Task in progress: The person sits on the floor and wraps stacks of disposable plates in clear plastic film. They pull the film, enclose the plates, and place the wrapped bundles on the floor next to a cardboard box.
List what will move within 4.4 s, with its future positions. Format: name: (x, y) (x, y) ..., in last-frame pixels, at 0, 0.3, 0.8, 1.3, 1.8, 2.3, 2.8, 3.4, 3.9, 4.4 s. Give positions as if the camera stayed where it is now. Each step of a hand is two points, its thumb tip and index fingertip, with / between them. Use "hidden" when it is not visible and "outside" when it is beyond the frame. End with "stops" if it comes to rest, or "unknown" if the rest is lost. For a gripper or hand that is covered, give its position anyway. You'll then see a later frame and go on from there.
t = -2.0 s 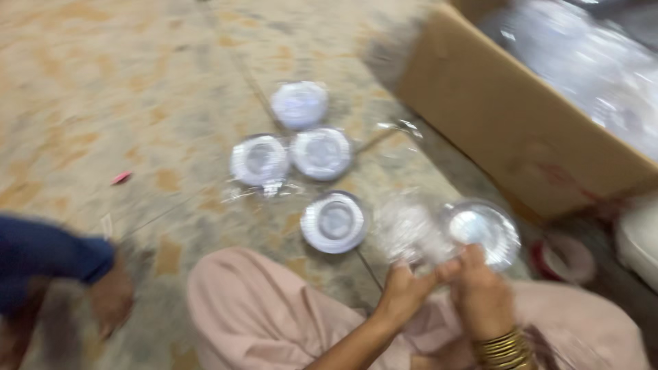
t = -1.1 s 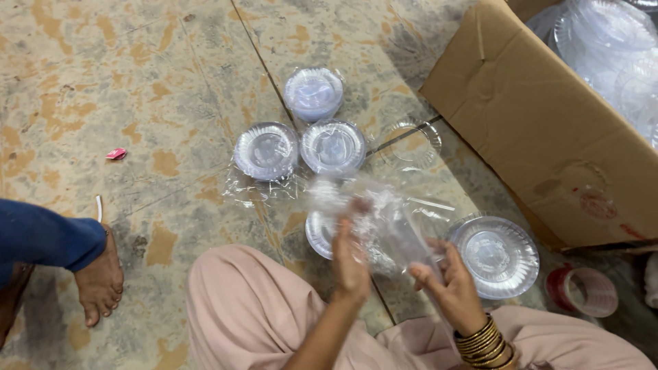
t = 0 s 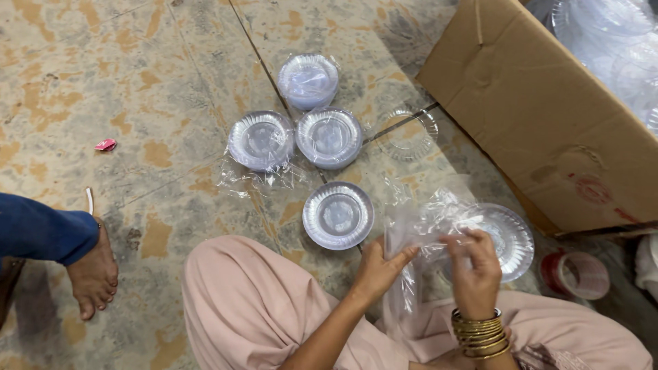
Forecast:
bundle of clear plastic bags: (403, 269) (400, 259) (280, 228) (307, 240) (300, 196) (269, 192) (330, 259) (317, 269) (333, 275) (333, 275)
clear plastic bag: (447, 221) (473, 223) (442, 198) (435, 170) (438, 176) (442, 174) (444, 179) (445, 181) (408, 254) (398, 270)
left hand: (412, 248)/(405, 241) (402, 238)/(398, 233) (298, 209)/(300, 194) (316, 222)/(315, 188) (298, 198)/(295, 177) (271, 212)/(270, 202) (330, 258)/(324, 257) (349, 281)/(348, 260) (376, 241)/(335, 185) (377, 234)/(379, 224)
right hand: (450, 243)/(451, 232) (499, 233)/(490, 227) (471, 221)/(463, 214) (418, 184)/(418, 179) (359, 230)/(352, 211) (410, 207)/(425, 172) (404, 211)/(414, 181) (411, 200)/(422, 183) (416, 211)/(407, 223) (395, 229)/(396, 251)

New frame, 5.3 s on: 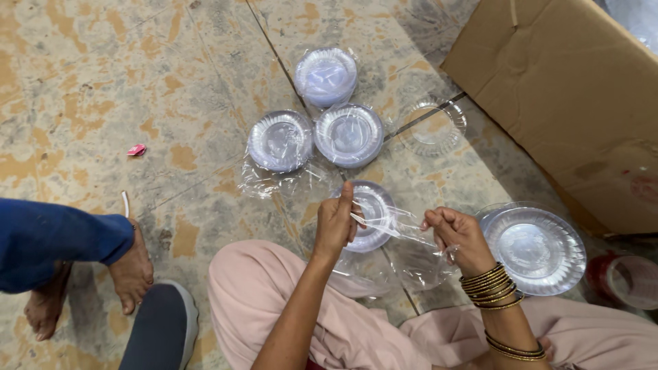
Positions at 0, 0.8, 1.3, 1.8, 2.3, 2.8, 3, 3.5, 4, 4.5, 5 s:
stack of small clear plastic plates: (365, 216) (365, 216) (365, 216) (362, 214) (364, 219) (423, 194) (428, 217) (427, 229) (443, 261) (416, 291) (424, 277)
clear plastic bag: (406, 242) (403, 242) (318, 207) (278, 210) (288, 202) (288, 209) (271, 199) (292, 197) (354, 219) (395, 218) (380, 238)
left hand: (346, 186)/(360, 216) (382, 214)/(379, 219) (288, 185)/(285, 189) (324, 228)/(328, 224) (332, 191)/(330, 180) (344, 190)/(339, 175) (326, 184)/(316, 174) (346, 212)/(327, 197) (367, 215)/(356, 210) (405, 226)/(396, 232) (395, 217)/(386, 224)
right hand: (429, 213)/(423, 228) (423, 236)/(419, 207) (431, 210)/(435, 192) (378, 210)/(389, 191) (395, 223)/(385, 190) (437, 187)/(449, 166) (454, 200)/(447, 180) (454, 214)/(446, 188) (463, 247)/(460, 214) (435, 284)/(419, 245) (445, 277)/(440, 207)

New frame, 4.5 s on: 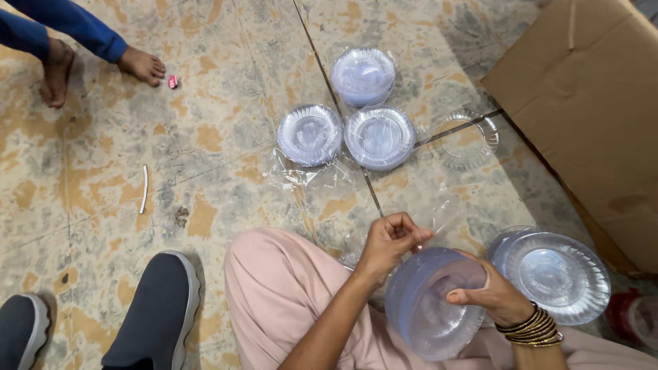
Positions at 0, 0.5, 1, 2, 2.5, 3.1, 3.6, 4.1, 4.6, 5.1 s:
stack of small clear plastic plates: (436, 302) (449, 288) (432, 312) (413, 332) (472, 304) (463, 283) (445, 335) (451, 289) (444, 287) (442, 255)
clear plastic bag: (422, 226) (404, 244) (378, 240) (405, 255) (411, 230) (430, 229) (405, 212) (413, 202) (407, 198) (452, 193)
left hand: (427, 235)/(417, 240) (418, 225)/(407, 231) (426, 229)/(414, 259) (426, 223)/(424, 225) (417, 219)/(412, 219) (422, 250)/(422, 232) (411, 244)/(432, 220) (409, 238)/(424, 221) (417, 245)/(431, 234) (412, 220)/(408, 213)
right hand: (450, 297)/(435, 256) (464, 292)/(463, 221) (444, 312)/(434, 255) (415, 334)/(406, 270) (481, 300)/(482, 224) (473, 280)/(473, 232) (459, 325)/(428, 249) (450, 277)/(457, 231) (433, 271)/(474, 220) (439, 241)/(460, 209)

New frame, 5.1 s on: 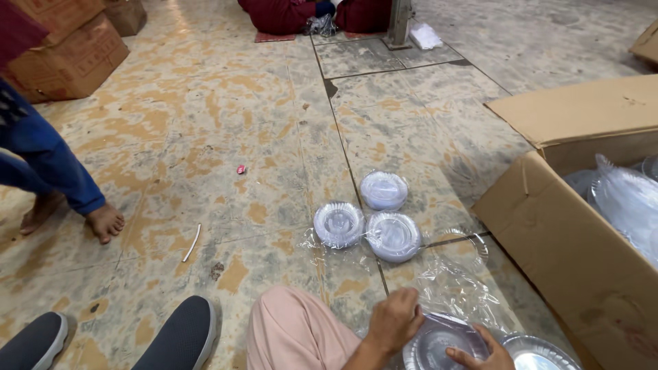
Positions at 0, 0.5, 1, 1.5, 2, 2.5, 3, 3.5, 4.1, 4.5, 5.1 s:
stack of small clear plastic plates: (444, 346) (445, 356) (449, 352) (453, 355) (476, 341) (467, 345) (469, 356) (473, 362) (474, 358) outside outside
clear plastic bag: (452, 291) (444, 298) (446, 313) (452, 318) (399, 322) (394, 285) (391, 292) (386, 288) (405, 294) (425, 318) (425, 310)
left hand: (418, 311)/(415, 304) (414, 332)/(409, 331) (410, 348)/(409, 346) (411, 367)/(410, 363) outside/(416, 369) (411, 334)/(414, 318) (397, 319)/(408, 322) (397, 328)/(405, 320) (395, 309)/(404, 301) (430, 314)/(422, 316) (439, 330)/(441, 323)
right hand: (441, 345)/(461, 319) (456, 346)/(461, 332) (465, 343)/(486, 342) (471, 344)/(488, 342) (494, 340)/(492, 333) (489, 339)/(480, 331) (492, 346)/(482, 338) (494, 351)/(489, 343) (495, 347)/(487, 339) outside/(428, 339) (442, 355)/(463, 325)

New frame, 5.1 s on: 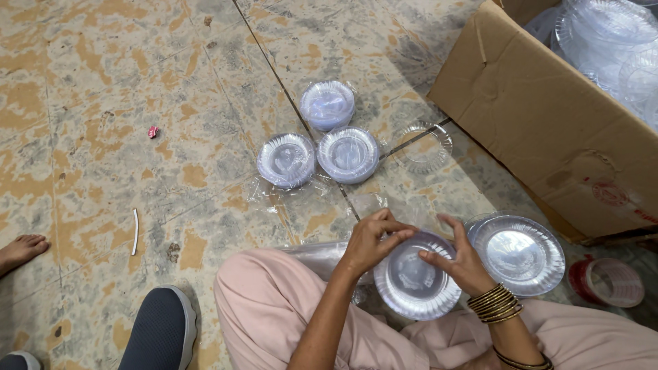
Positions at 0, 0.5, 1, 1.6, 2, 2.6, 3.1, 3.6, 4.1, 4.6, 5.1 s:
stack of small clear plastic plates: (417, 275) (427, 257) (439, 247) (441, 247) (443, 244) (449, 242) (445, 239) (446, 239) (441, 239) (443, 234) (404, 215)
clear plastic bag: (396, 221) (397, 214) (413, 221) (418, 217) (425, 214) (438, 215) (434, 216) (434, 221) (430, 220) (428, 223) (404, 218)
left hand: (412, 237)/(414, 229) (376, 233)/(370, 233) (394, 248)/(389, 246) (400, 251)/(394, 251) (401, 252)/(398, 249) (405, 252)/(408, 245) (403, 240)/(398, 230) (406, 252)/(410, 243) (402, 242)/(397, 234) (438, 283)/(440, 277) (390, 221)/(393, 225)
right hand: (422, 254)/(437, 219) (439, 241)/(441, 222) (455, 235)/(460, 219) (457, 234)/(459, 220) (461, 231)/(463, 214) (467, 231)/(472, 211) (467, 231)/(470, 216) (466, 233)/(466, 218) (460, 230)/(465, 218) (462, 230)/(467, 220) (440, 232)/(445, 208)

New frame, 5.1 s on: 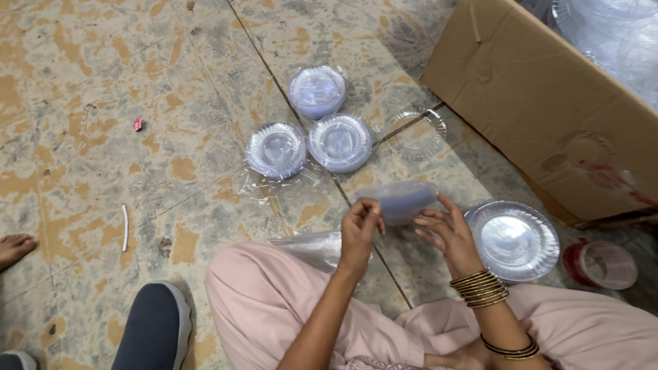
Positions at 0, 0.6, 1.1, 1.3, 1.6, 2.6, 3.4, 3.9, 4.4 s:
stack of small clear plastic plates: (398, 202) (378, 200) (360, 211) (378, 213) (349, 213) (347, 199) (300, 180) stops
bundle of clear plastic bags: (314, 250) (314, 250) (314, 250) (314, 250) (314, 250) (314, 250) (314, 250) (329, 250) (336, 258)
clear plastic bag: (398, 206) (385, 202) (358, 218) (384, 214) (353, 214) (347, 205) (301, 189) stops
clear plastic bag: hidden hidden hidden hidden hidden hidden hidden (352, 245) (388, 229)
left hand: (383, 210)/(386, 213) (356, 206)/(356, 211) (331, 216)/(331, 214) unknown
right hand: (435, 219)/(440, 194) (439, 198)/(441, 194) (361, 249)/(359, 232) (374, 244)/(366, 239) (388, 244)/(392, 244) (380, 205)/(391, 193) (365, 255)/(373, 238) (355, 222)/(355, 222) (423, 194)/(417, 195)

